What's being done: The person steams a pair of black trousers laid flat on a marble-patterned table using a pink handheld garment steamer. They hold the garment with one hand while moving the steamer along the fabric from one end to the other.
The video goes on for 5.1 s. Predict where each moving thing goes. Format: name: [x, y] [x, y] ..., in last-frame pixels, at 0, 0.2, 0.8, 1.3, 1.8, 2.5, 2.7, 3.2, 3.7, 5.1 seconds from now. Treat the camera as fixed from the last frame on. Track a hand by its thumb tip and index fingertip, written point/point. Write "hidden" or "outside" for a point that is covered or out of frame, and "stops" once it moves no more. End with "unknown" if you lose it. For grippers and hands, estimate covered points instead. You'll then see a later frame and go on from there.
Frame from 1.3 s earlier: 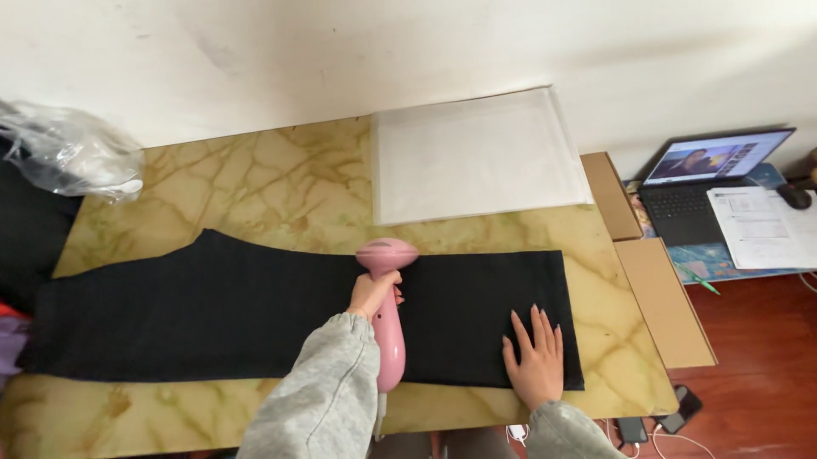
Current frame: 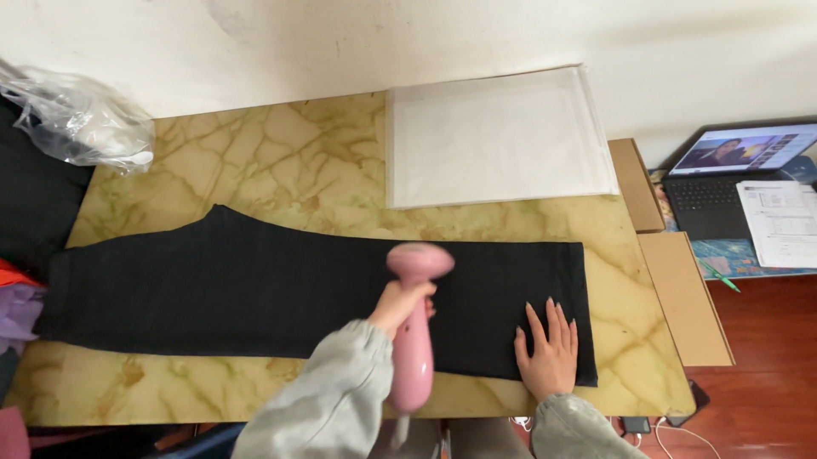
pink handheld garment steamer: [414, 324] [432, 302] [407, 373] [417, 432] [459, 320] [460, 370] [457, 419] [497, 347] [518, 312] [539, 302]
left hand: [433, 289]/[433, 296] [448, 265]/[448, 272] [430, 348]/[429, 364] [435, 426]/[435, 444] [473, 289]/[473, 295] [474, 345]/[478, 356] [475, 403]/[478, 413] [514, 325]/[516, 336] [538, 278]/[534, 286] [554, 264]/[551, 273]
right hand: [521, 331]/[529, 307] [522, 331]/[529, 307] [524, 327]/[530, 305] [527, 340]/[527, 315] [569, 331]/[567, 299] [572, 331]/[569, 300] [572, 331]/[569, 300] [585, 319]/[589, 290] [587, 320]/[588, 293] [596, 317]/[595, 291]

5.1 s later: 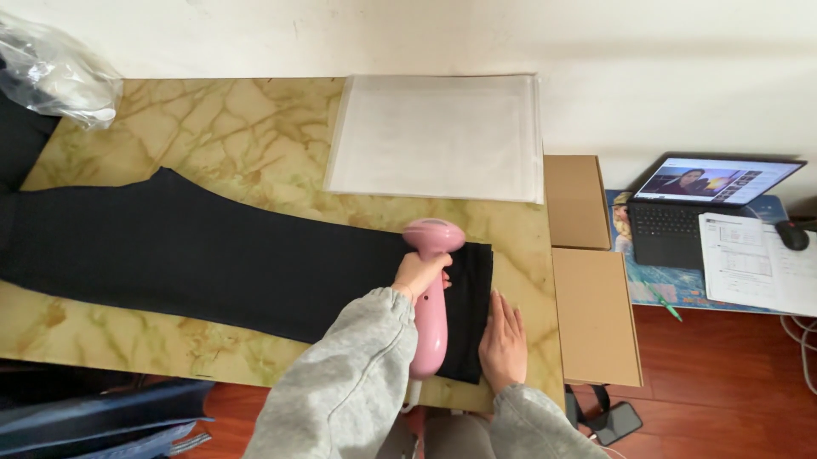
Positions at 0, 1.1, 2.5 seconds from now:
pink handheld garment steamer: [429, 296] [401, 409] [418, 433]
left hand: [447, 261]/[447, 270] [425, 412]/[416, 428] [446, 405]/[438, 403]
right hand: [494, 320]/[495, 294] [493, 323]/[491, 294] [508, 375]/[521, 335]

